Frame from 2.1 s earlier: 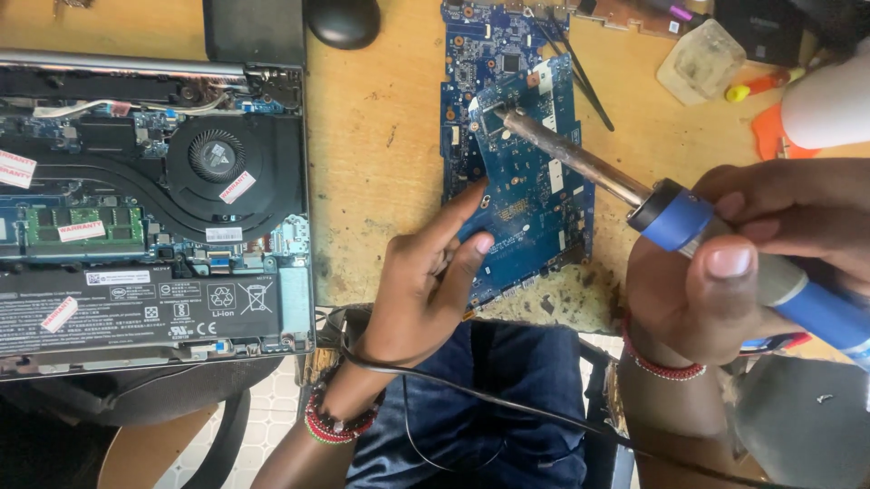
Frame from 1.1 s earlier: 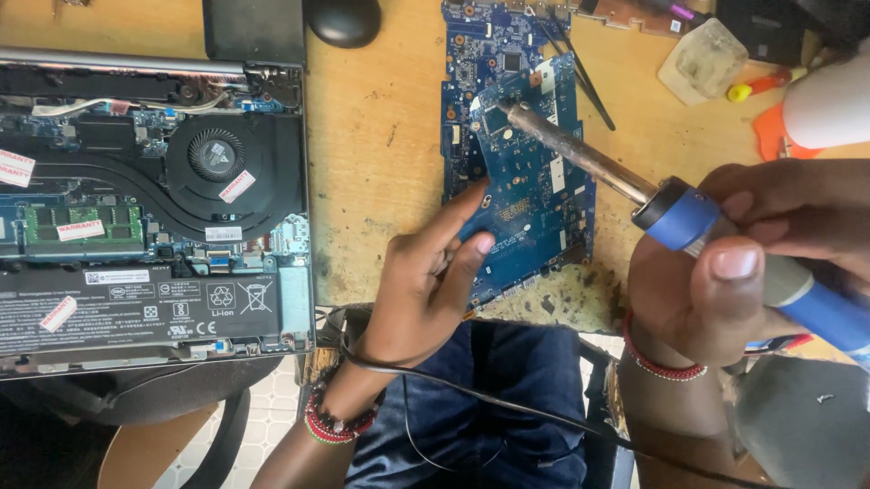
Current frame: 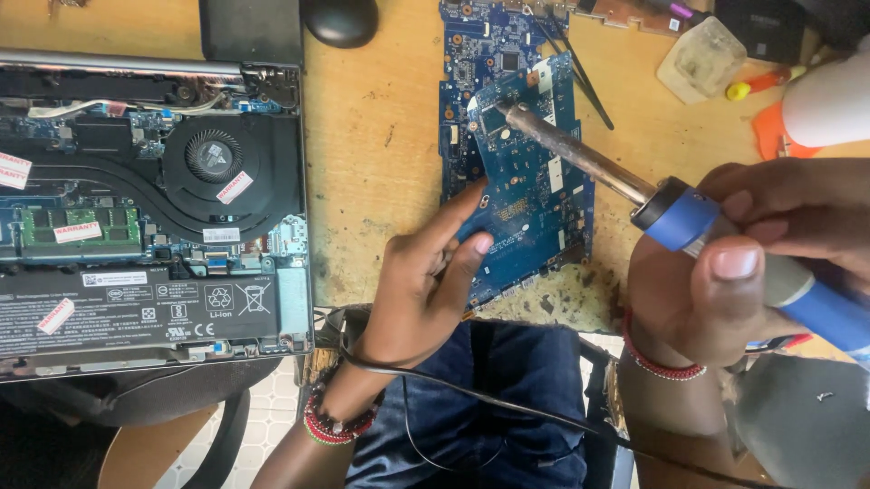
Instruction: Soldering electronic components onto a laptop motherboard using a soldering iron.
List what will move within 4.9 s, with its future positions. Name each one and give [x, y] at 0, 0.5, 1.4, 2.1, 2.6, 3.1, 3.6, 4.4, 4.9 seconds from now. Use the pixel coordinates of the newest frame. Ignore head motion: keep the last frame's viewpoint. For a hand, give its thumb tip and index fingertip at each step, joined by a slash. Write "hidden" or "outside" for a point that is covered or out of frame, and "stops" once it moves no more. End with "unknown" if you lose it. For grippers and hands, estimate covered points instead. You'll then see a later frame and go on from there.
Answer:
right hand: [725, 256]/[752, 242] [725, 254]/[761, 238] [731, 258]/[758, 244] [729, 258]/[758, 237] [732, 245]/[758, 240] [725, 247]/[742, 241] [733, 258]/[758, 237] [731, 254]/[759, 224] [742, 245]/[767, 251]

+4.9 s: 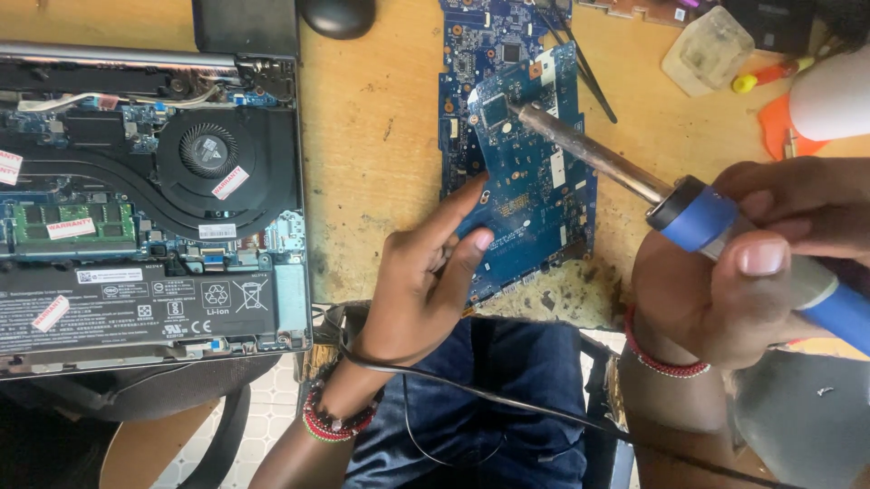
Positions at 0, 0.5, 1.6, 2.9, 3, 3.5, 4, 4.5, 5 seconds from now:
right hand: [755, 242]/[781, 249] [748, 259]/[778, 234] [745, 259]/[776, 236] [740, 246]/[763, 242] [759, 237]/[775, 240] [762, 240]/[763, 252] [751, 252]/[772, 237] [749, 250]/[770, 230] [744, 252]/[770, 237]

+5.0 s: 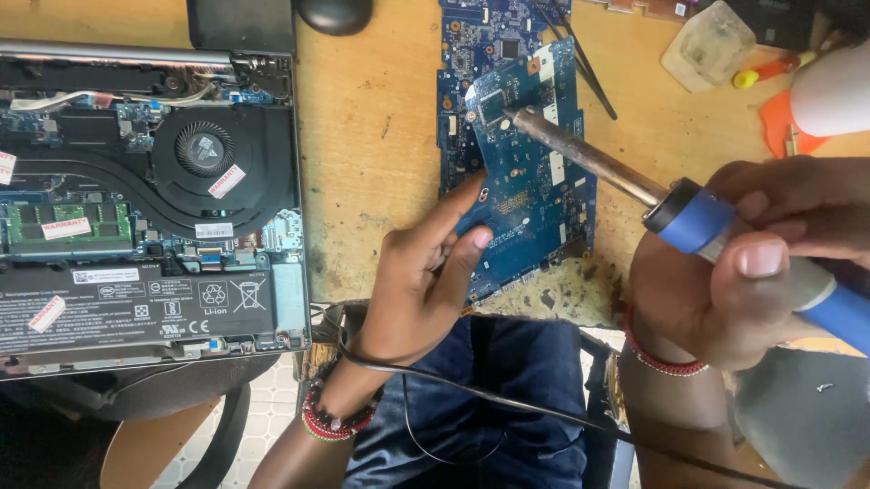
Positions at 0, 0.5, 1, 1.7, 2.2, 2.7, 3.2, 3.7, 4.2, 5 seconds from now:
right hand: [751, 253]/[778, 239] [750, 253]/[771, 241] [762, 239]/[779, 243] [752, 247]/[781, 248] [750, 243]/[767, 249] [754, 241]/[755, 255] [751, 251]/[773, 258] [753, 252]/[769, 260] [747, 251]/[777, 260] [746, 252]/[771, 252]

